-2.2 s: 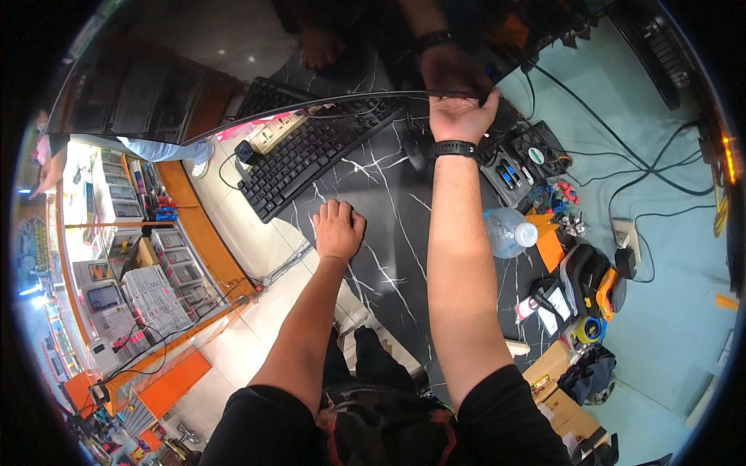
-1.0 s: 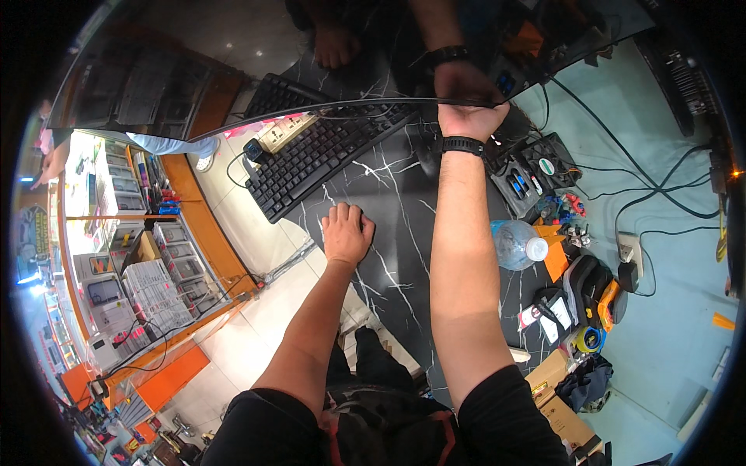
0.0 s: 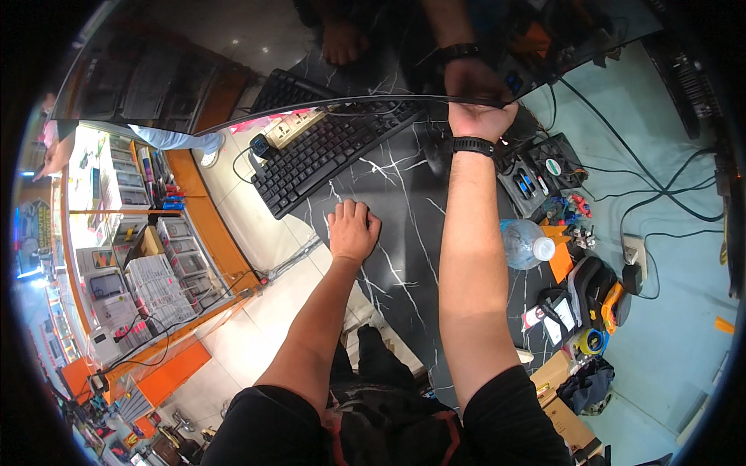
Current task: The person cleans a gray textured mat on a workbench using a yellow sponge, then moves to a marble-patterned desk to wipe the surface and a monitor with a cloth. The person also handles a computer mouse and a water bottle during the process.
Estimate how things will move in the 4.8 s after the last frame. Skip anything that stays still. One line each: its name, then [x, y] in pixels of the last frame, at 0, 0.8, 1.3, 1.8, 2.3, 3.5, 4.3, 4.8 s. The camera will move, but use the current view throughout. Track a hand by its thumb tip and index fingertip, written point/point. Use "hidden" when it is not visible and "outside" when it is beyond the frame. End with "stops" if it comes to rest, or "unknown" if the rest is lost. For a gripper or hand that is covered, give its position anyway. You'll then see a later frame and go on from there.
right hand: [511, 92]/[489, 65] [515, 114]/[485, 91] [415, 297]/[422, 301] [414, 292]/[421, 294] stops

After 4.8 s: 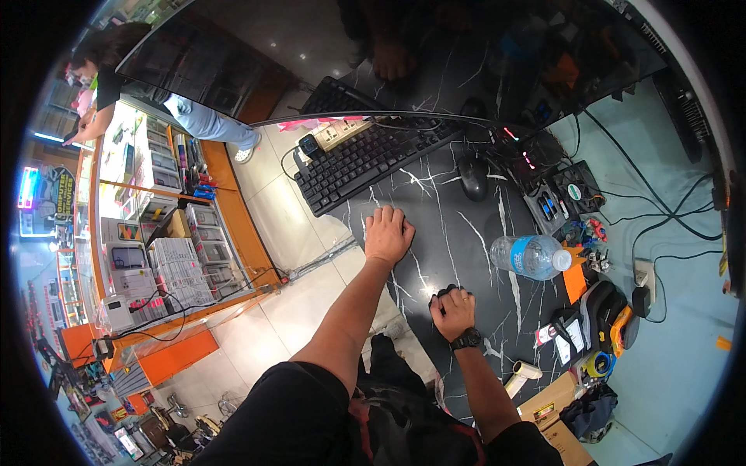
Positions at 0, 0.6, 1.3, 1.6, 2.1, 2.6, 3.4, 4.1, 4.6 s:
left hand: [406, 223]/[399, 220] [405, 223]/[399, 220] [404, 224]/[398, 220] [407, 225]/[400, 221] [394, 215]/[387, 214] [389, 215]/[382, 214] [391, 216]/[384, 216] [391, 217]/[384, 217] [385, 213]/[378, 213]
right hand: [436, 300]/[442, 302] [436, 301]/[443, 303] [436, 300]/[442, 303] [433, 302]/[441, 307] [709, 262]/[712, 252] [724, 220]/[725, 208] [726, 215]/[729, 204] [712, 225]/[716, 212] [727, 213]/[723, 199]

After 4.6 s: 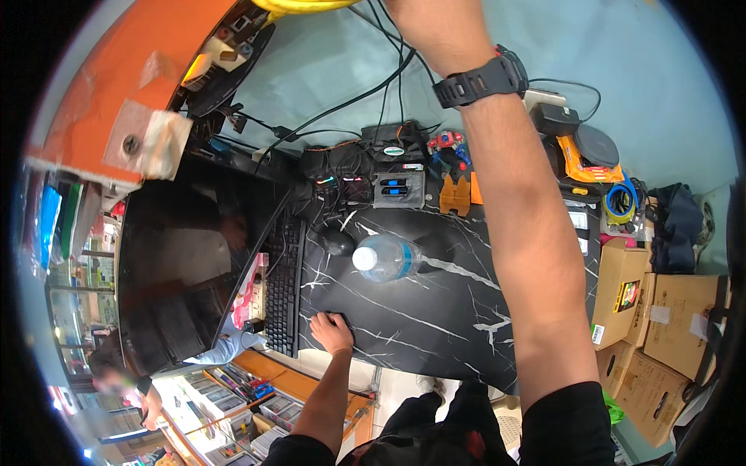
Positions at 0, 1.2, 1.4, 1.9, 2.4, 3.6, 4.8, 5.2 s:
right hand: outside outside outside outside [462, 214]/[471, 167] [459, 402]/[464, 389] [366, 460]/[364, 453] outside

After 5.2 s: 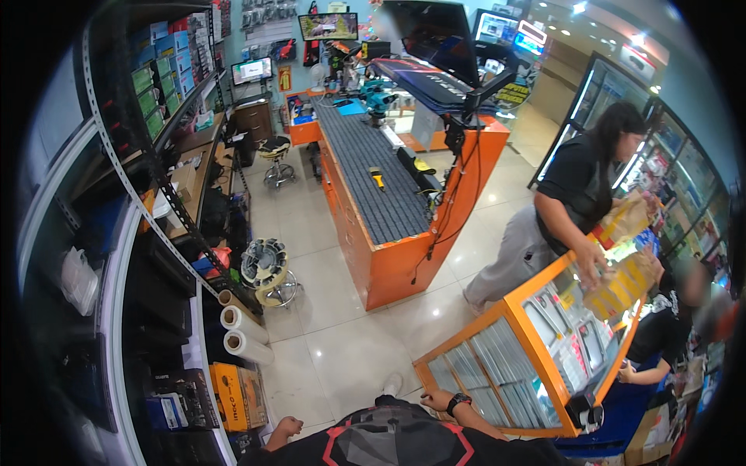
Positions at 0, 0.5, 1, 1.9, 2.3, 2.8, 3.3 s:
yellow and black paintbrush: [378, 178] [378, 178] [378, 178] [370, 164] [337, 123] [294, 114] [292, 122]
left hand: [302, 422]/[300, 427] [296, 399]/[295, 405] [251, 294]/[250, 299] [247, 224]/[245, 228] [240, 160]/[240, 163] [236, 180]/[235, 184] [250, 134]/[248, 137]
right hand: [419, 401]/[420, 395] [375, 321]/[375, 319] [367, 286]/[371, 288] [370, 175]/[378, 171] [338, 130]/[343, 130] [296, 123]/[298, 118] [289, 136]/[296, 128]

